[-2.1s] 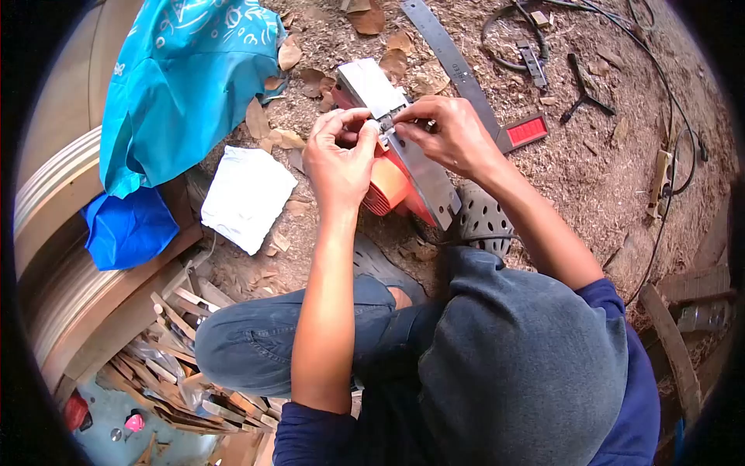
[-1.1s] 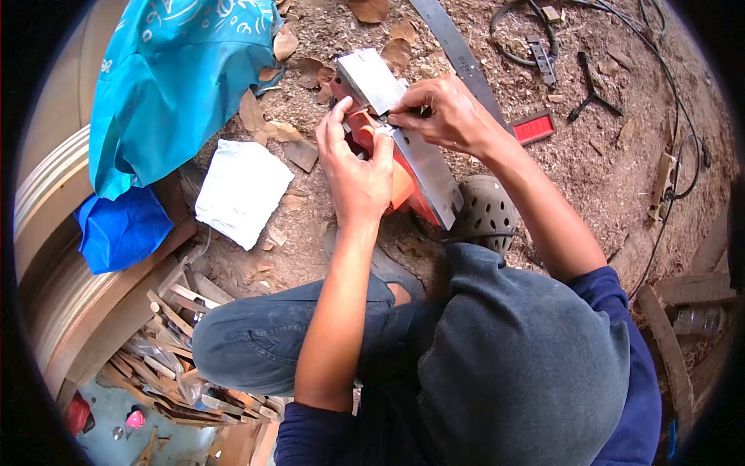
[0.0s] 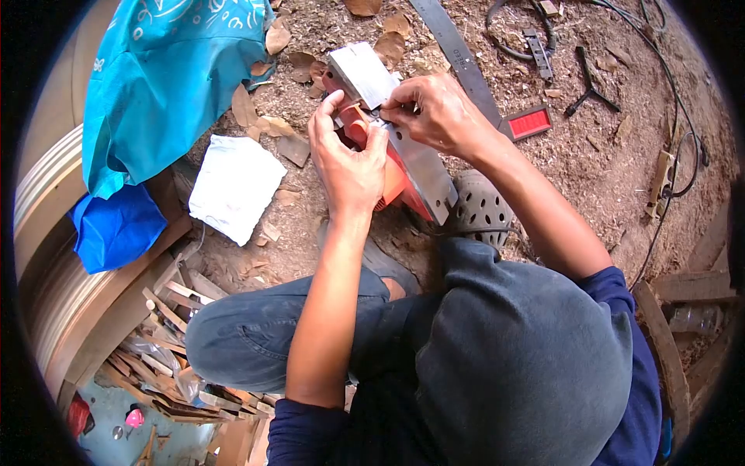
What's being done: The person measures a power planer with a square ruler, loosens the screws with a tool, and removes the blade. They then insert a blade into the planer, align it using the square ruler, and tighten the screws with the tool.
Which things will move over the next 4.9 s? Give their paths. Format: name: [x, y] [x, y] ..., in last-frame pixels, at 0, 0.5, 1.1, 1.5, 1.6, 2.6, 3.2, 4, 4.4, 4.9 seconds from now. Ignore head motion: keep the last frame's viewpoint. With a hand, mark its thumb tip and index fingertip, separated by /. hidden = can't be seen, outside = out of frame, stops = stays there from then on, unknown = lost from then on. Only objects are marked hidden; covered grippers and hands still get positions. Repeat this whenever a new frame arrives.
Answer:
steel square ruler with red handle: [468, 69] [468, 69] [468, 69] [468, 69] [468, 69] [468, 69] [475, 82] [416, 34] [429, 80] [396, 103]
left hand: [375, 126]/[339, 95] [375, 128]/[341, 95] [380, 129]/[338, 93] [383, 130]/[340, 93] [383, 130]/[339, 93] [382, 131]/[339, 96] [374, 130]/[328, 98] [500, 206]/[495, 122] [482, 206]/[494, 161] [471, 217]/[482, 175]
right hand: [392, 114]/[388, 108] [444, 112]/[438, 99] [413, 110]/[415, 99] [403, 103]/[405, 96] [403, 102]/[406, 96] [429, 112]/[425, 91] [526, 140]/[508, 111] [497, 172]/[495, 131] [498, 222]/[518, 163] [416, 88]/[423, 97]

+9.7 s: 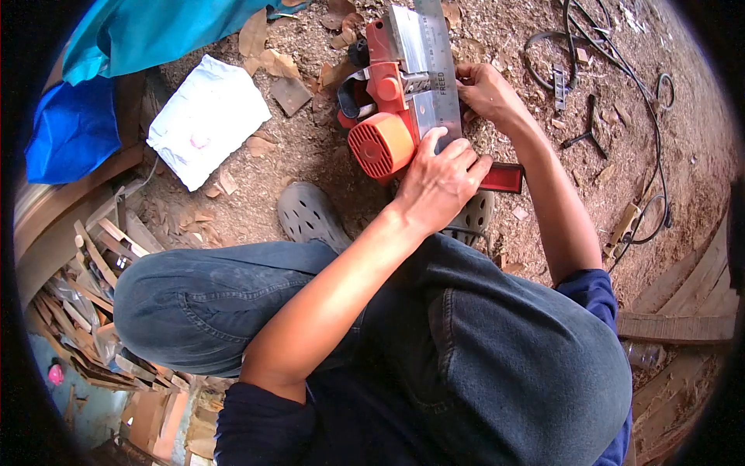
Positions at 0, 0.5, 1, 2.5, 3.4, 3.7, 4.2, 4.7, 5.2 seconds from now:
steel square ruler with red handle: [441, 79] [441, 80] [440, 80] [440, 80] [429, 88] [429, 89] [430, 88] [430, 88] [525, 77]
left hand: [468, 188]/[485, 159] [469, 189]/[486, 159] [470, 189]/[486, 158] [469, 189]/[486, 157] [465, 208]/[483, 172] [465, 208]/[483, 172] unknown
right hand: [441, 81]/[438, 84] [442, 83]/[440, 82] [441, 88]/[439, 82] [444, 87]/[436, 83] [436, 80]/[438, 83] [436, 84]/[439, 83] [437, 85]/[439, 85] [440, 82]/[439, 84] [497, 181]/[499, 171]

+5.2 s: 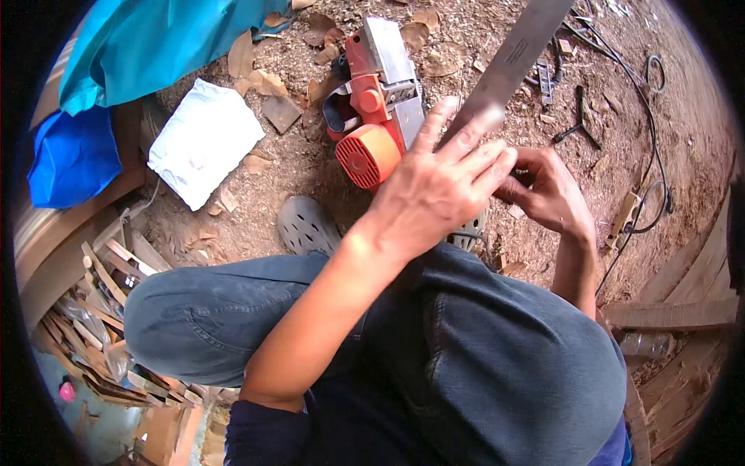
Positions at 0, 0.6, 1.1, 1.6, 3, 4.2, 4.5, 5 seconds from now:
orange power planer: [380, 105] [390, 117] stops
steel square ruler with red handle: [503, 76] [533, 93] [526, 90] [524, 87] [526, 87] [526, 86] [529, 87] [521, 82]
left hand: [481, 183]/[501, 152] [391, 97]/[380, 76] [390, 95]/[382, 88] stops
right hand: [483, 183]/[486, 172] [437, 75]/[452, 77] [431, 73]/[444, 73] [429, 73]/[443, 74] [432, 70]/[446, 73] [431, 71]/[447, 71] [432, 71]/[446, 72] [414, 77]/[426, 69]

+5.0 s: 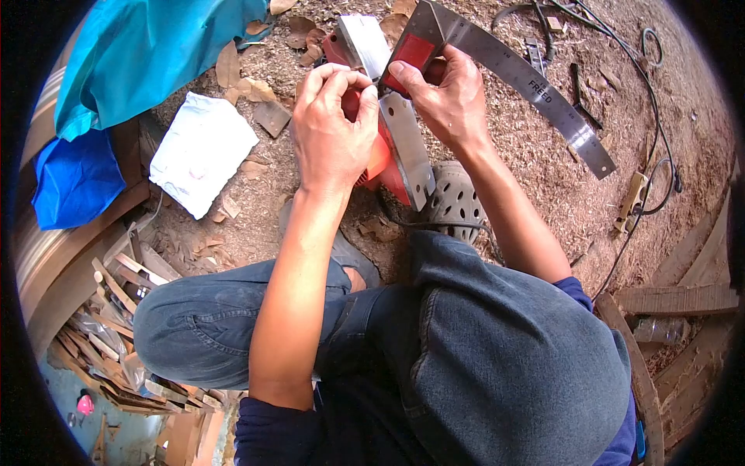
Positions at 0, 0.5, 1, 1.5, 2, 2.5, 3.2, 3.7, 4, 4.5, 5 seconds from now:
orange power planer: [378, 111] [379, 111] [378, 111] [379, 112] [363, 103] stops
steel square ruler with red handle: [506, 63] [507, 62] [506, 62] [537, 44] [435, 66] [407, 73] [410, 84] stops
left hand: [370, 88]/[362, 82] [371, 90]/[363, 84] [370, 89]/[361, 83] [374, 95]/[360, 80] [473, 183]/[489, 135] [461, 195]/[475, 151] [456, 191]/[469, 155] stops
right hand: [394, 68]/[407, 60] [394, 67]/[407, 56] [392, 68]/[406, 55] [432, 75]/[449, 60] [489, 176]/[498, 165] [414, 72]/[416, 71] [406, 77]/[415, 84] [410, 81]/[414, 82] [407, 75]/[413, 81] [413, 74]/[411, 78] [414, 75]/[412, 77]

